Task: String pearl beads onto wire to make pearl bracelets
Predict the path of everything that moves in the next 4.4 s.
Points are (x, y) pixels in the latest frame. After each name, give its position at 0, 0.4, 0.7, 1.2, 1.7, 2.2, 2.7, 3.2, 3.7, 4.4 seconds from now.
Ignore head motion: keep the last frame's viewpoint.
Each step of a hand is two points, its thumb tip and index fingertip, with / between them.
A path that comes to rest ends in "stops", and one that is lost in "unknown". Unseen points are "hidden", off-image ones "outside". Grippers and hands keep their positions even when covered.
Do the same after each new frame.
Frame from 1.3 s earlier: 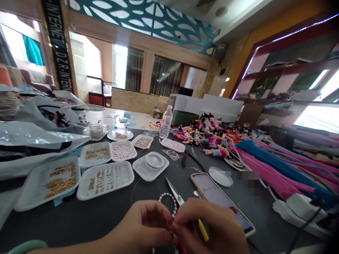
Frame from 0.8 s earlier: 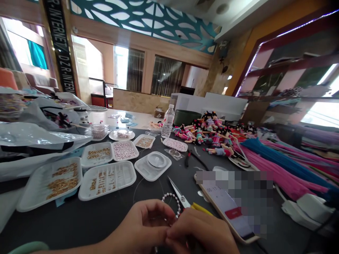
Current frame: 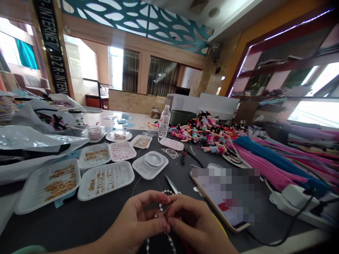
pearl bead strand on wire: (160, 231) (161, 241) (162, 246) (164, 245) (163, 248) (162, 247) (158, 253) outside stops
left hand: (171, 223)/(168, 201) (173, 232)/(170, 207) (173, 228)/(170, 208) (172, 222)/(169, 206) (172, 222)/(168, 209) (170, 216)/(165, 210) (176, 225)/(169, 217) (174, 221)/(167, 215) (169, 213)/(164, 210) (162, 216)/(164, 211)
right hand: (167, 221)/(167, 225) (168, 226)/(167, 228) (168, 227)/(166, 230) (171, 221)/(171, 219) (170, 222)/(168, 221) (177, 210)/(175, 212) (177, 216)/(175, 214) (175, 213)/(172, 212) (176, 214)/(175, 219) (174, 224)/(167, 225)

